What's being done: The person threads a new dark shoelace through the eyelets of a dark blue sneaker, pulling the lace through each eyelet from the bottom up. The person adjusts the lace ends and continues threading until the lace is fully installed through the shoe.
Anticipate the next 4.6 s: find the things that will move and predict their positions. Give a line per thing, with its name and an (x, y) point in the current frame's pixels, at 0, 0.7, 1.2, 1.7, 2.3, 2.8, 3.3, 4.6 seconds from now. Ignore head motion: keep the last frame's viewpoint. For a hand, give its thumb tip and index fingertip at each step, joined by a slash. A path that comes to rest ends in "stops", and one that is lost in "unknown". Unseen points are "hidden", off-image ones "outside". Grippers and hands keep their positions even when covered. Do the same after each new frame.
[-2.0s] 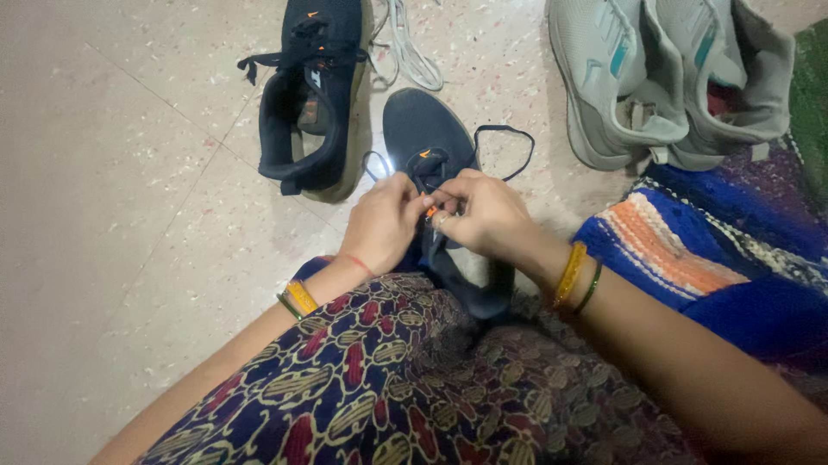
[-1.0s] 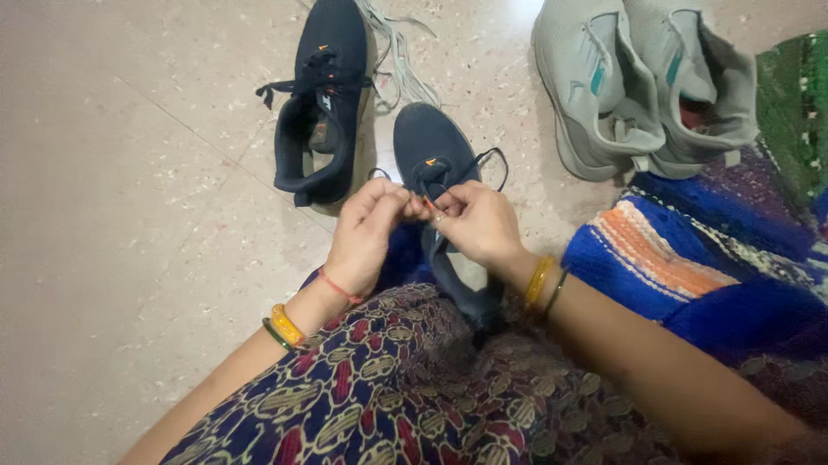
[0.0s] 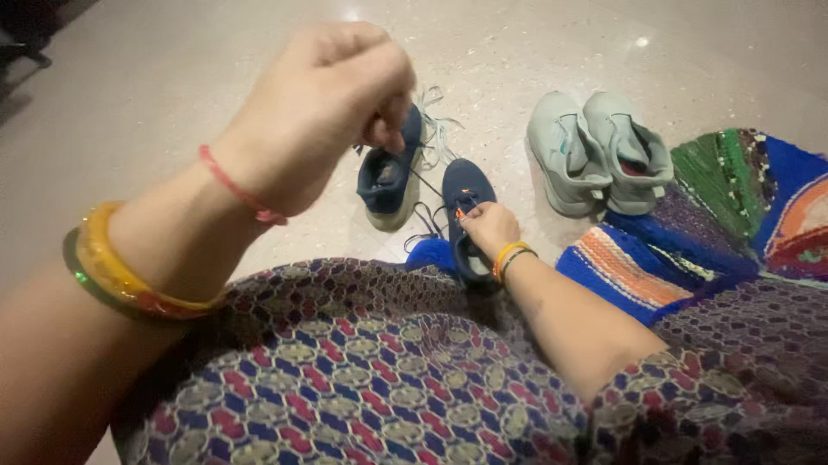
dark shoelace: (427, 185) (462, 201) (464, 202) (478, 154) (478, 162) (454, 175) (462, 163) (473, 202)
left hand: (408, 75)/(407, 100) (428, 204)/(421, 204) (452, 208)/(444, 203) (458, 111)/(456, 113) (450, 147)/(449, 146) (434, 137)/(430, 134) (459, 150)/(461, 146) (468, 215)/(463, 212)
right hand: (462, 220)/(470, 221) (505, 183)/(502, 185) (479, 208)/(478, 205) (494, 170)/(488, 169) (487, 154)/(484, 153) (465, 174)/(467, 154) (466, 170)/(464, 159) (485, 207)/(485, 202)

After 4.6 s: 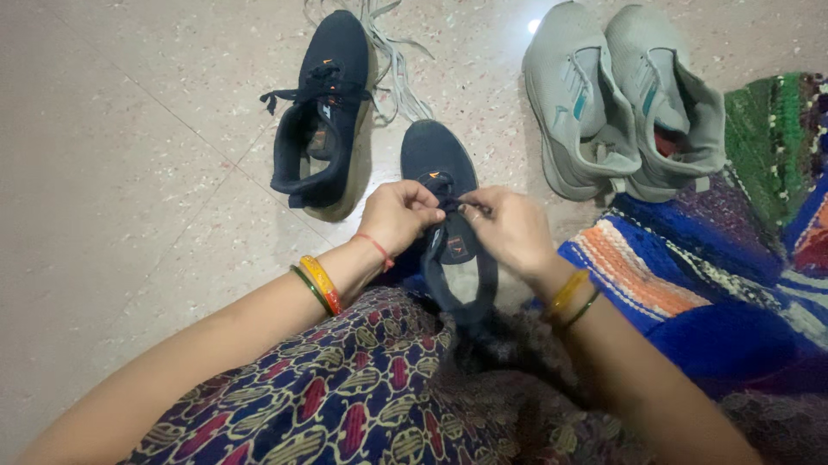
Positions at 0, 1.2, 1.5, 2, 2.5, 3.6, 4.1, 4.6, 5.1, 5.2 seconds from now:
dark blue sneaker: (448, 220) (449, 231) (449, 231) (451, 226) (450, 228) (451, 224) (450, 230) (451, 232) (458, 234) (460, 235)
dark shoelace: (449, 203) (467, 205) (461, 199) (453, 210) (455, 210) (451, 204) (451, 205) (452, 204) (459, 204) (461, 203)
left hand: (441, 215)/(434, 210) (479, 203)/(473, 194) (456, 147)/(458, 154) (443, 219)/(443, 213) (446, 216)/(445, 214) (445, 215)/(443, 211) (445, 219)/(447, 215) (447, 220)/(444, 218) (456, 220)/(455, 220) (458, 220)/(457, 218)
right hand: (466, 212)/(465, 201) (468, 215)/(468, 205) (464, 215)/(468, 209) (469, 216)/(465, 212) (465, 216)/(463, 211) (465, 239)/(462, 221) (476, 242)/(467, 224) (472, 244)/(470, 210) (478, 253)/(473, 213) (479, 251)/(474, 214)

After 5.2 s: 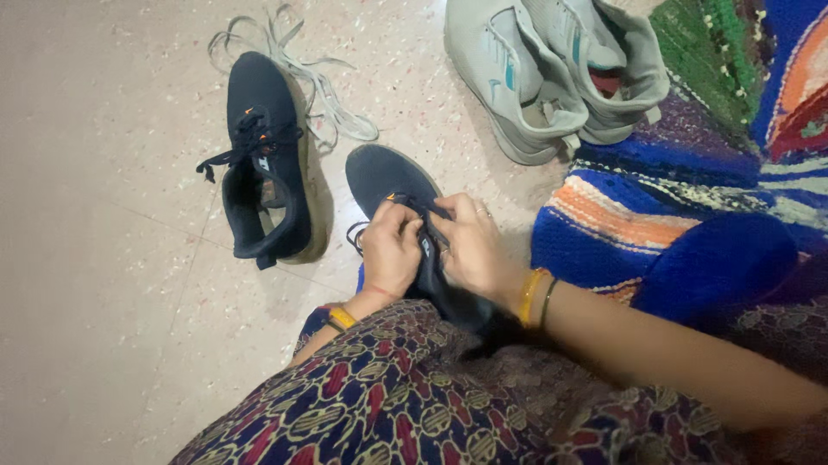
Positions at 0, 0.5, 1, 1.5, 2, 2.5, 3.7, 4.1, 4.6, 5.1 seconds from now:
dark blue sneaker: (423, 235) (425, 232) (423, 238) (422, 235) (418, 236) (417, 230) (425, 202) (423, 199) (434, 199) (431, 200)
dark shoelace: (411, 207) (412, 205) (401, 203) (411, 206) (411, 210) (434, 194) (471, 180) (411, 173) (452, 166) (454, 160)
left hand: (414, 223)/(413, 222) (410, 223)/(404, 227) (415, 218)/(412, 220) (413, 216)/(412, 215) (394, 218)/(393, 217) (403, 196)/(375, 192) (424, 206)/(387, 212) (418, 224)/(400, 219) (417, 224)/(401, 212) (426, 227)/(399, 222)
right hand: (444, 247)/(428, 212) (447, 248)/(429, 206) (447, 253)/(427, 209) (435, 217)/(426, 201) (429, 207)/(426, 210) (490, 154)/(481, 159) (485, 121)/(480, 114) (435, 167)/(437, 167) (478, 142)/(486, 148) (491, 128)/(486, 130)

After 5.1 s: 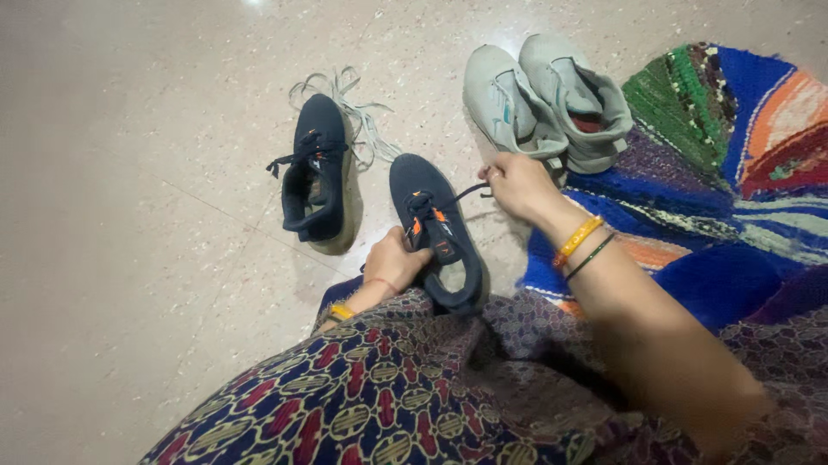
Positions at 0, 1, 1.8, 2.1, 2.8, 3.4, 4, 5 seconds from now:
dark shoelace: (455, 198) (428, 221) (421, 220) (430, 214) (417, 225) stops
left hand: (429, 253)/(407, 249) (419, 225)/(415, 218) (418, 220)/(412, 220) (436, 254)/(417, 238) (410, 245)/(411, 237) (415, 241)/(412, 240) (410, 242)/(408, 238) (413, 251)/(407, 236)
right hand: (487, 172)/(484, 175) (431, 217)/(425, 215) (422, 217)/(419, 208) (443, 212)/(442, 208) (424, 238)/(427, 227) (424, 236)/(432, 223) (436, 238)/(428, 233) (427, 238)/(421, 235)

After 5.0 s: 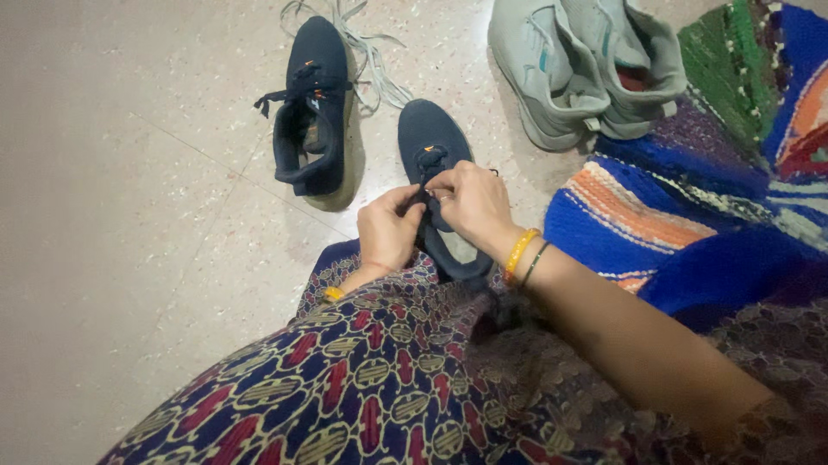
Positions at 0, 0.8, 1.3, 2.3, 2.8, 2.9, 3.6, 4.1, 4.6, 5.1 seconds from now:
left hand: (421, 204)/(416, 186) (417, 213)/(409, 204) (417, 212)/(416, 200) (419, 220)/(419, 209) (426, 222)/(413, 215) (425, 218)/(413, 218) (427, 222)/(416, 219) (440, 224)/(418, 226) (431, 196)/(421, 199) (425, 197)/(421, 208)
right hand: (439, 190)/(432, 186) (436, 198)/(426, 192) (437, 198)/(434, 195) (435, 192)/(431, 193) (432, 197)/(427, 192) (436, 198)/(430, 194) (434, 198)/(432, 196) (448, 187)/(438, 184) (440, 213)/(441, 207) (443, 211)/(444, 202)

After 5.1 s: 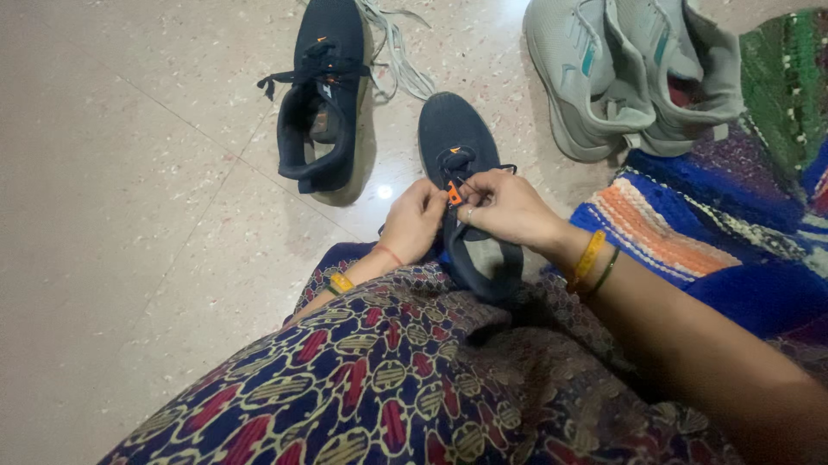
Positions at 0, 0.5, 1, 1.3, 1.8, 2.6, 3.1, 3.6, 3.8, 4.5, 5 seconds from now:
dark blue sneaker: (468, 198) (468, 198) (466, 199) (466, 200) (476, 204) (487, 203) (488, 203) (493, 208) (484, 207) (486, 190) (484, 197)
dark shoelace: (455, 176) (457, 178) (455, 183) (455, 184) (457, 185) (482, 189) (477, 189) (458, 197) (441, 208) (415, 286) (447, 190)
left hand: (443, 195)/(437, 206) (458, 231)/(438, 209) (436, 228)/(430, 209) (434, 229)/(433, 213) (435, 227)/(447, 210) (464, 206)/(464, 197) (460, 202)/(455, 201) (424, 216)/(413, 215) (402, 222)/(398, 226) (126, 348)/(157, 343) (375, 200)/(373, 191)
right hand: (462, 214)/(464, 203) (481, 199)/(468, 193) (478, 204)/(471, 198) (473, 206)/(466, 200) (464, 202)/(452, 196) (500, 221)/(489, 202) (466, 242)/(464, 167) (473, 226)/(496, 164) (471, 224)/(498, 166) (469, 203)/(501, 143) (481, 216)/(505, 180)

